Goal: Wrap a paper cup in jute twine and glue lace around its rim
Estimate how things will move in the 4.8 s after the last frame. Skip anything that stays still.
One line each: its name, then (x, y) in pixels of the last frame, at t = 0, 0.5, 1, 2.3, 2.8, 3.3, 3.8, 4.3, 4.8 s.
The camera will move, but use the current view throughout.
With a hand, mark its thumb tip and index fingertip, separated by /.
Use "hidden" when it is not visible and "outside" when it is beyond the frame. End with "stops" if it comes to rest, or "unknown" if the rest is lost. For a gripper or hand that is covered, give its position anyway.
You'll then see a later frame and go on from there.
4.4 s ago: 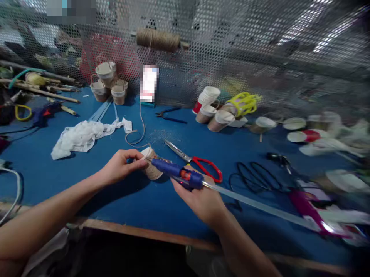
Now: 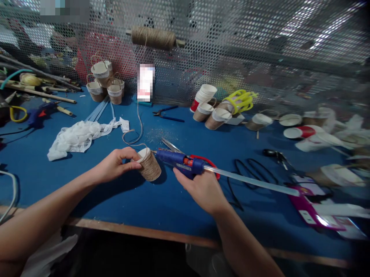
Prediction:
twine-wrapped paper cup: (149, 165) (149, 167) (149, 170) (150, 184) (151, 192) (152, 189) (149, 184) stops
blue hot glue gun: (183, 163) (195, 139) (189, 138) (192, 143) stops
jute twine strand: (141, 126) (141, 126) (141, 126) (152, 135) (153, 135) (153, 134) stops
left hand: (142, 164)/(139, 168) (141, 165)/(139, 168) (143, 168)/(138, 172) (143, 177)/(139, 182) (140, 180)/(138, 185) (136, 173)/(141, 174) (149, 177)/(148, 170) (150, 177)/(144, 177) (151, 173)/(147, 175)
right hand: (176, 173)/(171, 172) (191, 145)/(193, 145) (189, 138)/(190, 137) (159, 158)/(163, 161) (157, 162)/(163, 167) (161, 162)/(170, 166) (152, 165)/(159, 169) stops

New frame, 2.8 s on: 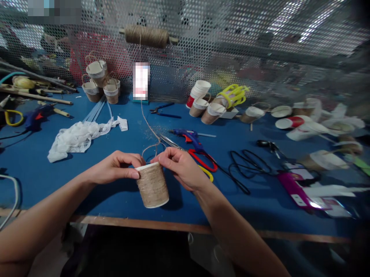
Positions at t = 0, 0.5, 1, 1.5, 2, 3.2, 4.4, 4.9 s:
twine-wrapped paper cup: (153, 185) (154, 183) (151, 178) (150, 177) (150, 178) (150, 159) (150, 156) (150, 155)
blue hot glue gun: (191, 137) (191, 137) (191, 137) (191, 137) (191, 137) (191, 127) (181, 160) (180, 161)
jute twine strand: (152, 132) (152, 131) (151, 130) (149, 132) (149, 130) (146, 124) stops
left hand: (142, 174)/(140, 180) (137, 167)/(143, 169) (150, 172)/(149, 165) (151, 172)/(146, 172) (152, 167)/(148, 170) (144, 155)/(141, 159) (143, 152)/(140, 156) (143, 152)/(140, 155)
right hand: (157, 156)/(163, 161) (161, 156)/(170, 160) (153, 160)/(159, 164) (153, 160)/(157, 163) (152, 161)/(157, 164) (188, 134)/(191, 128) (172, 166)/(173, 168) (173, 167)/(174, 170)

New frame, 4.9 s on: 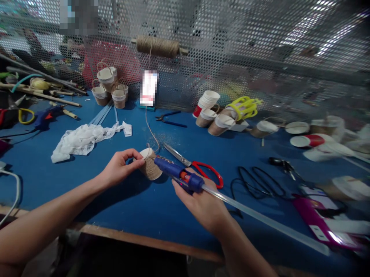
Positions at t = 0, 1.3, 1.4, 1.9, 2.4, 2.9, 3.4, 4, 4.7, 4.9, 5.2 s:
blue hot glue gun: (182, 175) (184, 177) (182, 178) (184, 175) (185, 172) (187, 170) stops

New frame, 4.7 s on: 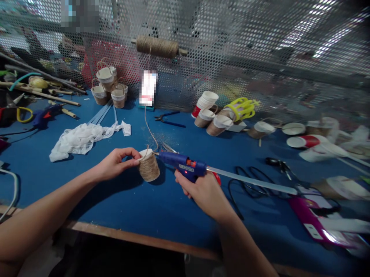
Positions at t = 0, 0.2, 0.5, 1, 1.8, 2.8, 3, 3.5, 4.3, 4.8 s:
twine-wrapped paper cup: (149, 165) (149, 166) (149, 166) (148, 164) (147, 173) (142, 184) (142, 184) (141, 190) (137, 199) (142, 194)
blue hot glue gun: (186, 165) (185, 165) (185, 167) (197, 155) hidden (191, 148) stops
jute twine strand: (149, 132) (149, 132) (149, 132) (149, 132) (149, 132) (157, 139) (157, 140) (153, 140) (152, 140) (159, 139)
left hand: (140, 161)/(138, 163) (140, 161)/(137, 164) (140, 161)/(138, 163) (140, 159)/(138, 161) (141, 169)/(139, 171) (139, 172)/(139, 174) (139, 172)/(139, 174) (138, 176)/(137, 177) (130, 178)/(131, 180) (138, 187)/(145, 174)
right hand: (176, 173)/(178, 181) (175, 172)/(177, 181) (176, 177)/(174, 181) (184, 162)/(185, 165) (168, 139)/(162, 141) (161, 176)/(163, 183) (162, 176)/(163, 183) (160, 176)/(160, 175) (156, 184)/(153, 183) (158, 183)/(156, 185)

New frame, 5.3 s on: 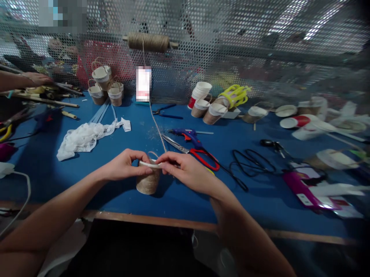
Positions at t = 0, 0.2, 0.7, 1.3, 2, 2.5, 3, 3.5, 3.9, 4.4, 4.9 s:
twine-wrapped paper cup: (148, 178) (149, 178) (148, 178) (147, 172) (145, 178) (153, 168) (153, 171) (156, 163) (156, 161) (153, 153) (153, 153)
blue hot glue gun: (190, 135) (190, 135) (190, 135) (190, 135) (190, 135) (190, 135) (190, 135) (188, 135) (188, 131) (185, 143) (182, 153)
jute twine strand: (158, 132) (155, 132) (154, 132) (154, 130) (155, 134) (144, 127) (145, 128) (147, 122) stops
left hand: (153, 171)/(148, 172) (151, 169)/(147, 170) (152, 169)/(146, 169) (151, 168)/(148, 169) (145, 165)/(140, 166) (149, 159)/(143, 161) (149, 167)/(147, 166) (152, 158)/(147, 161) (148, 156)/(144, 160) (144, 151)/(141, 154) (145, 151)/(143, 155)
right hand: (161, 164)/(155, 164) (162, 163)/(158, 166) (159, 165)/(158, 168) (156, 167)/(156, 168) (155, 124)/(145, 122) (152, 154)/(151, 150) (152, 156)/(157, 161) (191, 132)/(191, 132) (187, 129)/(188, 127) (174, 153)/(173, 158) (173, 164)/(169, 168)

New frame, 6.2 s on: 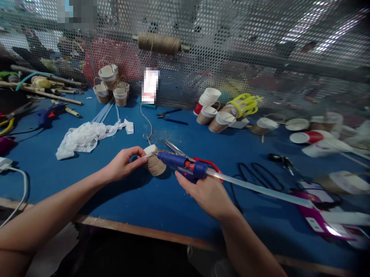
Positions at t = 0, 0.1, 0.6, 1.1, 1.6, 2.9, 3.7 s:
right hand: (182, 176)/(170, 175) (184, 178)/(169, 177) (181, 180)/(171, 178) (182, 177)/(169, 178) (181, 171)/(183, 180) (181, 171)/(185, 182) (181, 167)/(189, 183)

